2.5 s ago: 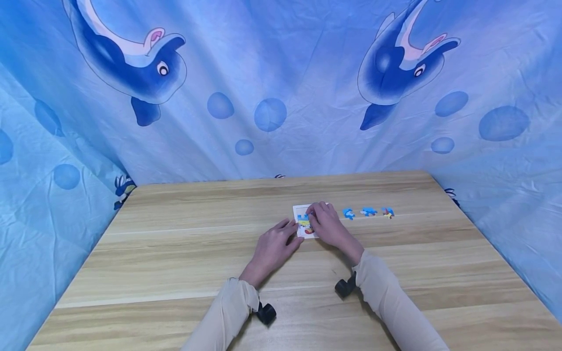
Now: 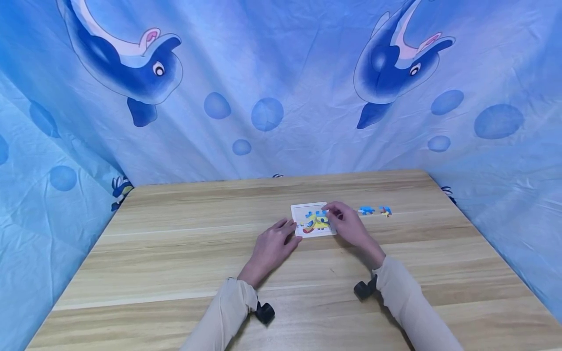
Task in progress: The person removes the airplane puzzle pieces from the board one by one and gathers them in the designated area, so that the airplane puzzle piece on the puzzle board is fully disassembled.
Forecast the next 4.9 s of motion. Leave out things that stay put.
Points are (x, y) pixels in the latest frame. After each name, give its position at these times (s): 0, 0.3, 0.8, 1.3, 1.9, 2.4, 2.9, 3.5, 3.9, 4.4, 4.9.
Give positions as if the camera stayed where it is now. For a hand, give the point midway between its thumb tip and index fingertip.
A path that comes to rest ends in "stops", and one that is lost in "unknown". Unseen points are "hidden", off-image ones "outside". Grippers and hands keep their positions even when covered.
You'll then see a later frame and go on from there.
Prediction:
blue and yellow edge puzzle piece: (321, 215) (329, 219) (340, 221) (348, 226) (353, 230) stops
right hand: (321, 214) (329, 215) (340, 218) (349, 223) (354, 229) (353, 230) (353, 230) (353, 230) (354, 226) (351, 219) (337, 217)

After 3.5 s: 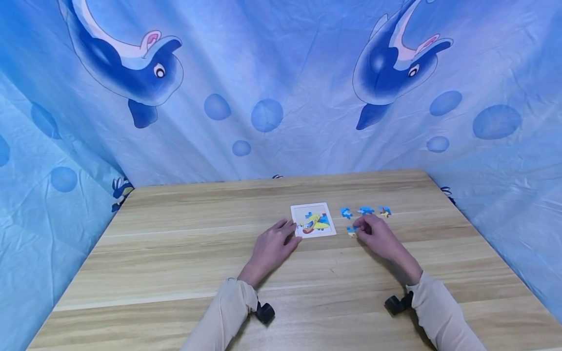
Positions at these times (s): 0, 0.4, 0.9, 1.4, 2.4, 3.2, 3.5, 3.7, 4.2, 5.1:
right hand: (353, 230) (354, 226) (350, 220) (336, 217) (313, 216) (307, 215) stops

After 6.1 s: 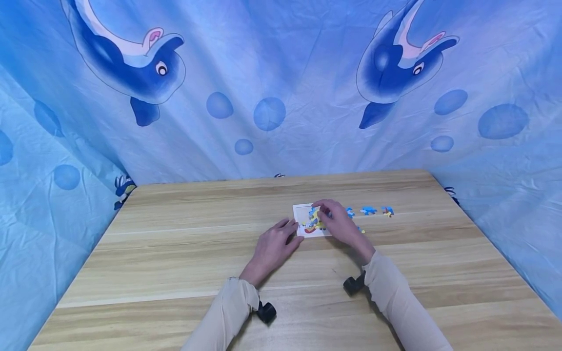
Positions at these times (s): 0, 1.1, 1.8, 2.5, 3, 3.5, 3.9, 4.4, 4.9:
yellow and blue center puzzle piece: (315, 214) (353, 221) (371, 224) (376, 229) stops
right hand: (311, 211) (350, 213) (370, 219) (374, 225) (373, 226) (374, 227) (375, 228) (376, 224) (368, 218)

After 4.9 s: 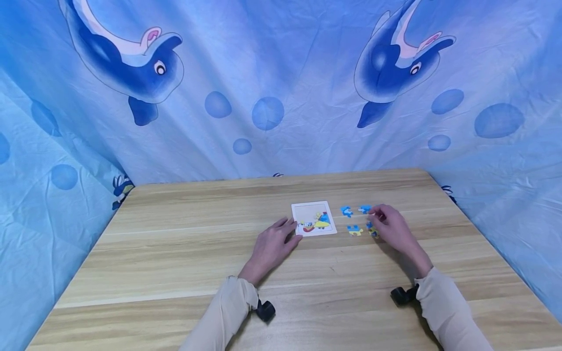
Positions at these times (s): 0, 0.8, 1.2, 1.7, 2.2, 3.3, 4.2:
right hand: (366, 217) (337, 215) (325, 216) (317, 217) (316, 218) (319, 215) (327, 212)

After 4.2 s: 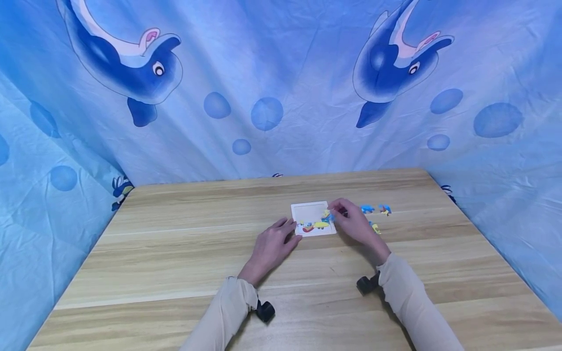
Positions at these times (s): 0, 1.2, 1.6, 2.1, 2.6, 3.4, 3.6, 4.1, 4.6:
blue, yellow and red puzzle piece: (329, 216) (363, 219) (374, 220) (387, 224) (393, 227) stops
right hand: (327, 212) (362, 214) (374, 215) (388, 219) stops

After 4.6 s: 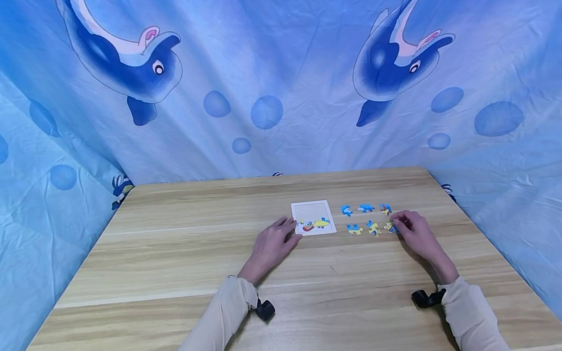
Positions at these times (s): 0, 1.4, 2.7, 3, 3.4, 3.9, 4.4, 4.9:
right hand: (391, 220) (357, 214) (322, 217) (313, 219) (303, 222) stops

